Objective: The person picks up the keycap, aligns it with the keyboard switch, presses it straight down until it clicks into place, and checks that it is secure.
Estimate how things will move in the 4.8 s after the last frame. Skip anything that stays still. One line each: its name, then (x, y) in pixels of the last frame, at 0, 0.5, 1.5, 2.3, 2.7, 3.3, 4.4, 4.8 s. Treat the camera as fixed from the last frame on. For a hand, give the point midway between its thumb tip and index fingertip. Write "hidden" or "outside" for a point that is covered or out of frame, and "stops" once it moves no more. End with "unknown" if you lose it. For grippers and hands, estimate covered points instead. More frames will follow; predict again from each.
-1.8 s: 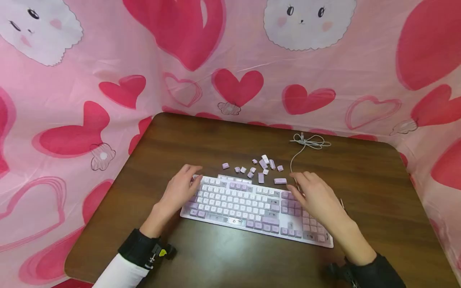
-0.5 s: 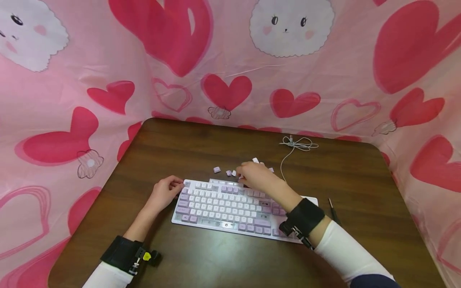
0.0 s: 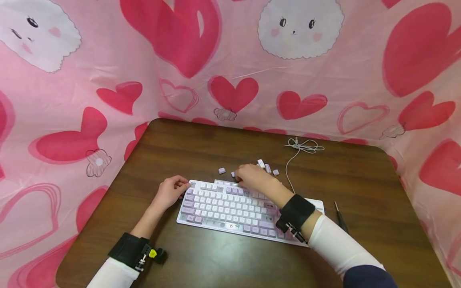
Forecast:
white spacebar keycap: (231, 183) (231, 183) (235, 179) (233, 187) (229, 193) (229, 196) (221, 219) (221, 219)
left hand: (187, 186) (188, 186) (188, 184) (217, 189) (216, 195) (216, 198) (209, 219) (209, 219)
right hand: (239, 186) (240, 186) (247, 180) (246, 187) (243, 197) (244, 202) (235, 222) (236, 223)

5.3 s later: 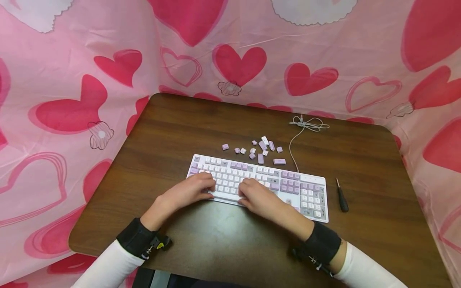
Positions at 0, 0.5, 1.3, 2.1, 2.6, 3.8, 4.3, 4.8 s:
small purple keycap: (279, 149) (279, 149) (279, 149) (279, 149) (280, 150) (298, 160) (313, 177) (322, 187)
left hand: (213, 197) (212, 199) (213, 199) (196, 157) stops
right hand: (239, 202) (238, 200) (237, 200) (275, 178) (282, 151) (297, 162) (314, 178) (323, 190)

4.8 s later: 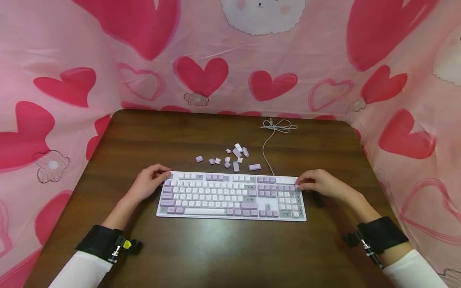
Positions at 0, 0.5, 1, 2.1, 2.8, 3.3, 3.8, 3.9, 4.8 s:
long purple keycap: (246, 151) (246, 151) (246, 151) (246, 151) (246, 151) (246, 151) (247, 153) (247, 153) (275, 169)
right hand: (298, 189) (298, 191) (296, 192) (295, 190) (268, 171) (253, 152) (247, 154) (247, 154) (278, 172)

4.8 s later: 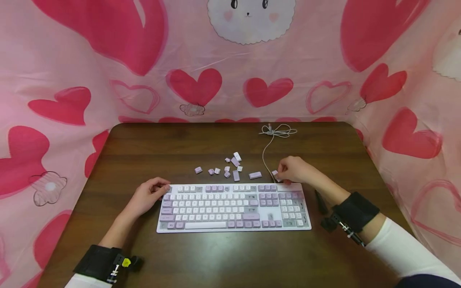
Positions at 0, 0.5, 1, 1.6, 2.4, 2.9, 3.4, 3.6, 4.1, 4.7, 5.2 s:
long purple keycap: (276, 175) (299, 190) (304, 203) (303, 202) (303, 202) (302, 201) (301, 202) (301, 202) (301, 201) (303, 204) hidden
right hand: (279, 178) (302, 195) (307, 208) (304, 209) (305, 208) (304, 207) (303, 207) (303, 207) (304, 206) (266, 171) (240, 159)

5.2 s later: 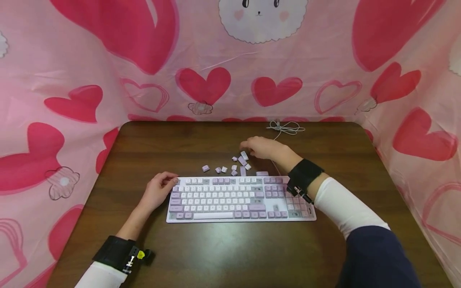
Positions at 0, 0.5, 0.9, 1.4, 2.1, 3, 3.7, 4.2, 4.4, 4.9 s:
wide white keycap: (244, 155) (246, 156) (251, 159) (262, 172) (282, 191) (294, 211) stops
right hand: (246, 153) (244, 159) (253, 162) (264, 175) (283, 195) (296, 216) stops

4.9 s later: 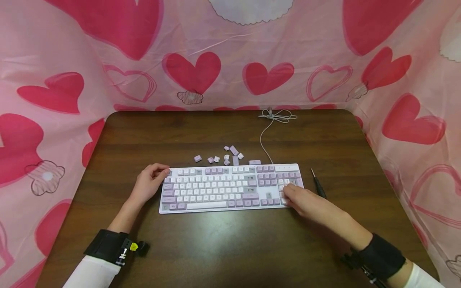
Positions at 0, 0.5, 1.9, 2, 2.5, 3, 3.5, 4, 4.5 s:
long purple keycap: (234, 150) (234, 150) (233, 149) (233, 149) (240, 148) (256, 159) (285, 169) (302, 189) (303, 196)
right hand: (287, 204) (286, 205) (232, 153) (233, 152) (238, 150) (256, 160) (286, 172) (305, 195) (305, 200)

